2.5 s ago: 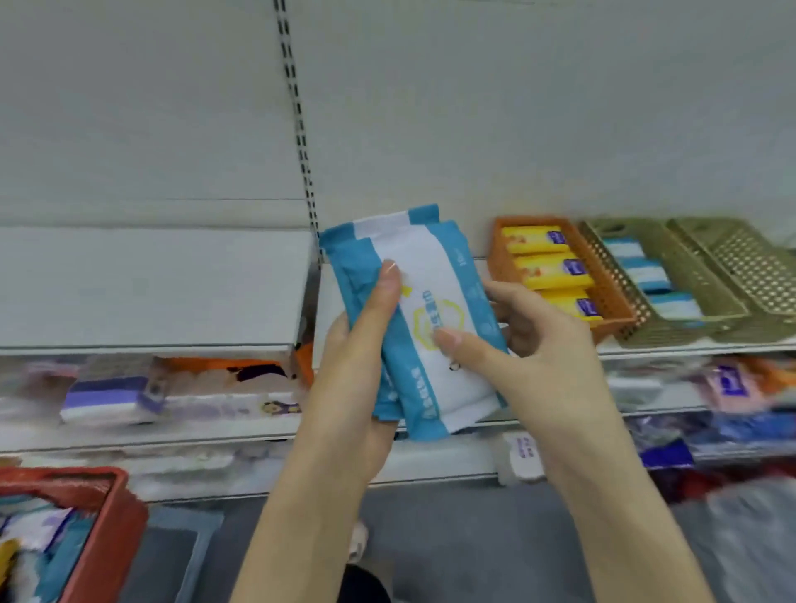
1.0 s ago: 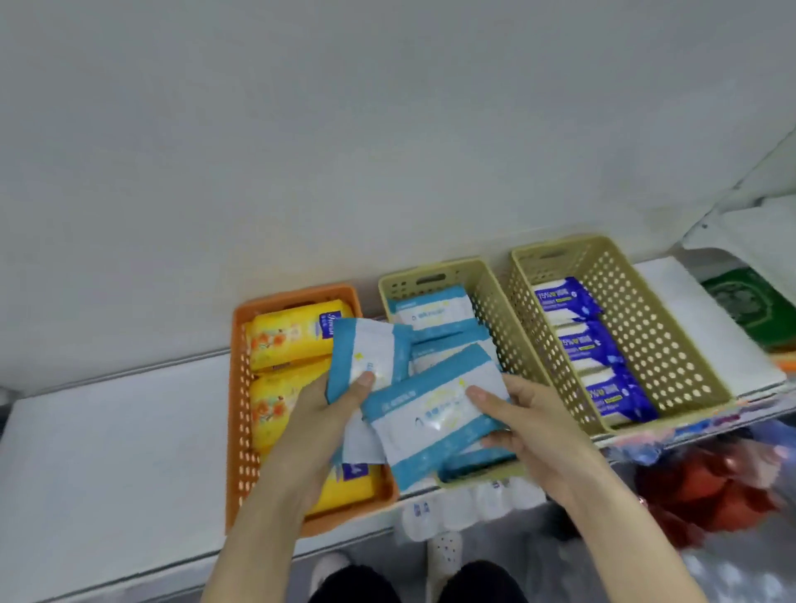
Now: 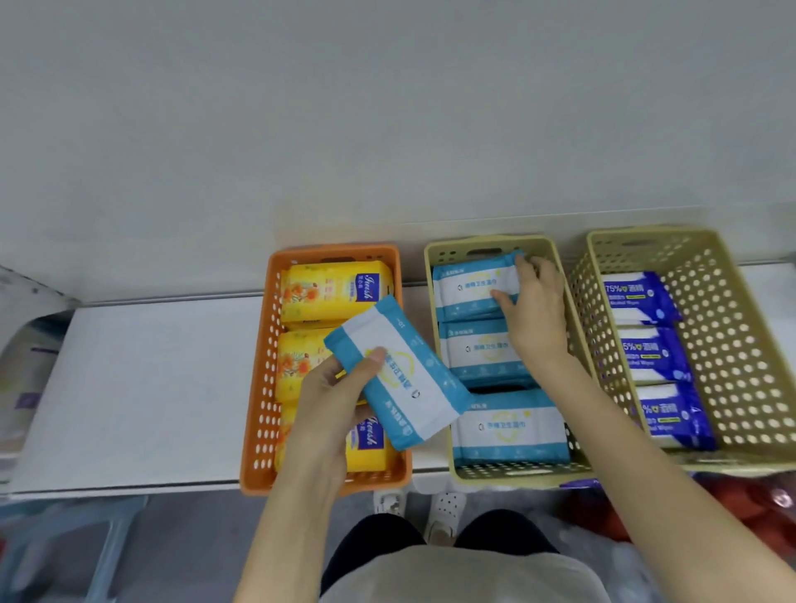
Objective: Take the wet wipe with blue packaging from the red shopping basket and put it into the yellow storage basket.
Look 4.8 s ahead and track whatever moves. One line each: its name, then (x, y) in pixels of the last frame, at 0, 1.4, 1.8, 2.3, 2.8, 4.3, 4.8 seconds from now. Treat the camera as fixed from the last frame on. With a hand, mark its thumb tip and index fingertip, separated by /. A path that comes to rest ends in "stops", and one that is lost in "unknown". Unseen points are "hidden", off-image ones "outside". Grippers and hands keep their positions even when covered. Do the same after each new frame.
blue wet wipe pack: (398, 370) (522, 345) (487, 346) (484, 349) (498, 352) stops
left hand: (384, 350)/(380, 342) (440, 348)/(448, 339) (457, 375)/(452, 345) (450, 390)/(450, 359) outside/(177, 573) outside outside
right hand: (500, 286)/(522, 255) (542, 349)/(544, 332) (513, 340)/(520, 316) (508, 354)/(534, 309) (300, 548)/(299, 487) outside outside

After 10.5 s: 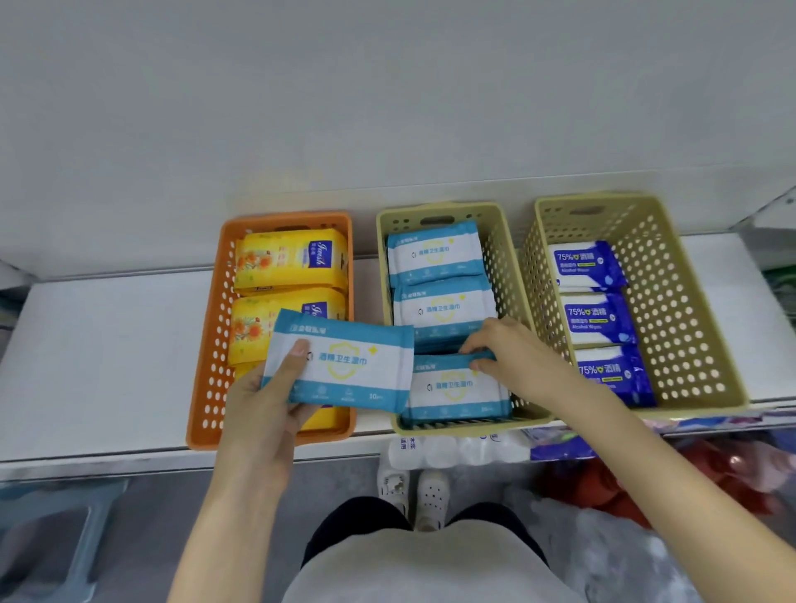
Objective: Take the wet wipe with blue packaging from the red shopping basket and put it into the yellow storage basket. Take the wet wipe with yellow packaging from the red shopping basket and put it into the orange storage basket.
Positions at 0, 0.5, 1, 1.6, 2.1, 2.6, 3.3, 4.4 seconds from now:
blue wet wipe pack: (340, 362) (407, 340) (463, 239) (433, 248) stops
left hand: (305, 342)/(308, 342) (364, 313)/(378, 313) (382, 296)/(385, 273) (397, 305)/(406, 299) (245, 457)/(267, 434) outside outside outside
right hand: (470, 357)/(459, 343) (440, 308)/(427, 308) (486, 232)/(481, 227) (448, 252)/(459, 225) (338, 392)/(325, 355) outside outside outside

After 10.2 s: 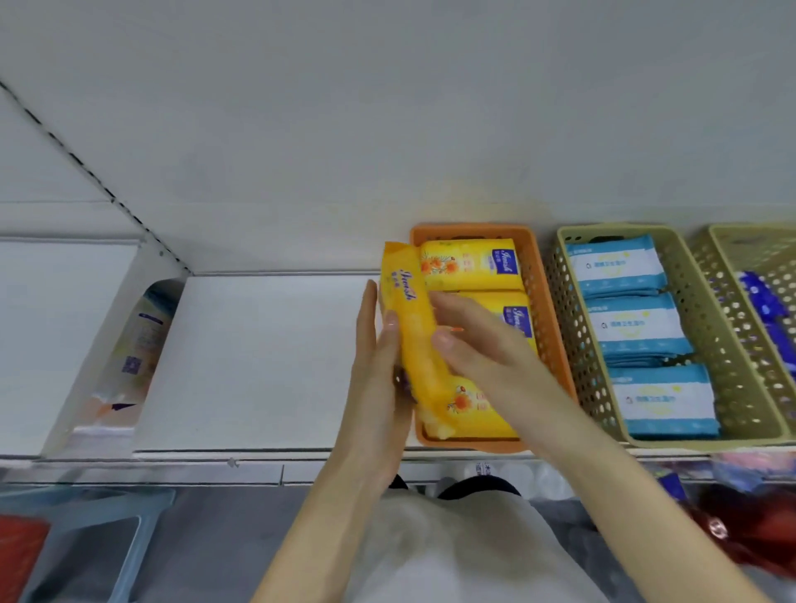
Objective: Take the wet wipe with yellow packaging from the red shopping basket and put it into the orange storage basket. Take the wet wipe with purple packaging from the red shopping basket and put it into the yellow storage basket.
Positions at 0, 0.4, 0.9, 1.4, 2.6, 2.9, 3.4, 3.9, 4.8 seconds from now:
yellow wet wipe pack: (414, 336) (466, 322) (475, 289) (475, 254) (476, 253) (476, 253) hidden hidden hidden
left hand: (399, 311)/(396, 283) (438, 294)/(420, 278) (458, 284)/(427, 282) (462, 247)/(439, 229) (394, 335)/(374, 297) (146, 561)/(123, 527) outside outside outside
right hand: (421, 333)/(414, 295) (500, 324)/(477, 293) (510, 297)/(520, 267) (516, 231)/(522, 222) (439, 289)/(433, 249) (180, 498)/(159, 438) outside outside outside

